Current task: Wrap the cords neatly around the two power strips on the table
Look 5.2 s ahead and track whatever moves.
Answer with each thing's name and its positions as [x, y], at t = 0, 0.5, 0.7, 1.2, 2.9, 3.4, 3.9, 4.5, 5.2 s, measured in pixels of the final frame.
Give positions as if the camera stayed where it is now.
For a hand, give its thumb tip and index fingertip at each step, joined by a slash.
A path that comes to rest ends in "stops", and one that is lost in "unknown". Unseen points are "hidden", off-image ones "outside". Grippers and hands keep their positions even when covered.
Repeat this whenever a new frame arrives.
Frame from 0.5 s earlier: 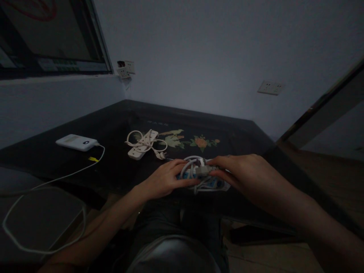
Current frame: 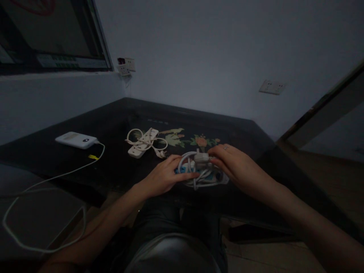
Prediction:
white power strip with blue sockets and grey cord: [202, 174] [200, 171] [200, 171] [201, 172] [211, 179] [209, 179] [213, 193] [219, 227] [209, 208]
left hand: [178, 174]/[199, 174] [177, 172]/[197, 172] [176, 172]/[197, 171] [185, 175]/[196, 172] [183, 180]/[193, 176] [185, 183]/[190, 177] [182, 194]/[187, 188] [181, 214]/[187, 202] [181, 205]/[188, 196]
right hand: [210, 159]/[207, 161] [206, 157]/[206, 163] [202, 156]/[203, 164] [204, 160]/[208, 164] [207, 162]/[198, 155] [210, 161]/[196, 160] unknown

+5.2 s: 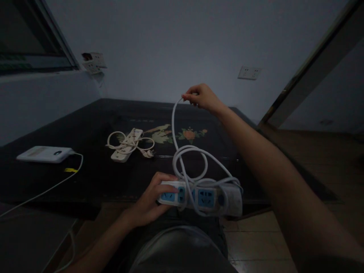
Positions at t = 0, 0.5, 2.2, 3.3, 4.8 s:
white power strip with blue sockets and grey cord: [199, 198] [185, 171] [174, 156] [171, 150] [171, 136]
left hand: [172, 202]/[176, 191] [167, 183]/[167, 171] [162, 175]/[155, 161] [165, 167]/[159, 158] [150, 141]/[152, 143]
right hand: [183, 97]/[185, 102] [197, 129]/[189, 121] [187, 161]/[187, 152] [182, 144]/[173, 141] [176, 129]/[178, 127]

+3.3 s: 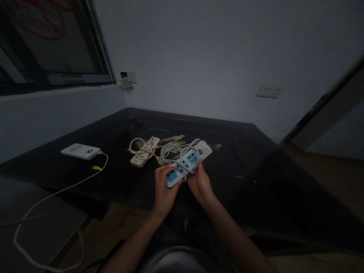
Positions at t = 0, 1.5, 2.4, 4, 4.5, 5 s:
white power strip with blue sockets and grey cord: [188, 163] [188, 149] [180, 155] [175, 153] stops
left hand: [180, 178]/[175, 169] [167, 151]/[168, 153] [169, 154]/[166, 151] [147, 145]/[145, 139] [203, 152]/[206, 159] [201, 157]/[206, 160]
right hand: [199, 158]/[189, 154] [192, 142]/[194, 140] [182, 145]/[182, 145] [177, 150]/[179, 143] [205, 147]/[196, 150] [201, 151]/[195, 157]

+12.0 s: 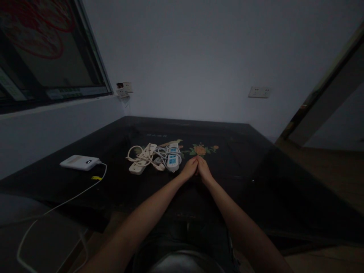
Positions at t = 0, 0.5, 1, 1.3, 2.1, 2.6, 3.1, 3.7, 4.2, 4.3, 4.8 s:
left hand: [198, 160]/[203, 162] [199, 160]/[203, 163] [199, 160]/[203, 163] [199, 160]/[203, 163] [198, 160]/[203, 162] [197, 160]/[203, 162] [199, 158]/[202, 163] [164, 145]/[166, 144] [157, 152]/[157, 152] [160, 153]/[158, 151] [167, 157]/[167, 148]

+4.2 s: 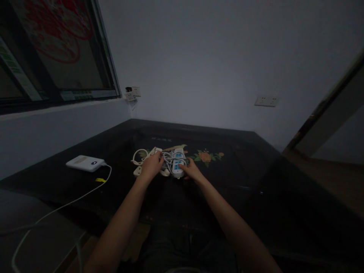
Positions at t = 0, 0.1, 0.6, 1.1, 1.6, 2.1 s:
white power strip with blue sockets and grey cord: [179, 162] [179, 162] [181, 160] [208, 173] [220, 186] [217, 188]
left hand: [163, 157]/[163, 157] [166, 158]/[164, 156] [173, 162]/[173, 153] [195, 182]/[196, 168] [195, 185]/[196, 163] [191, 177]/[193, 173]
right hand: [178, 165]/[185, 158] [176, 166]/[184, 157] [180, 162]/[187, 155] [209, 176]/[214, 167] [221, 192]/[227, 182] [220, 195]/[224, 184]

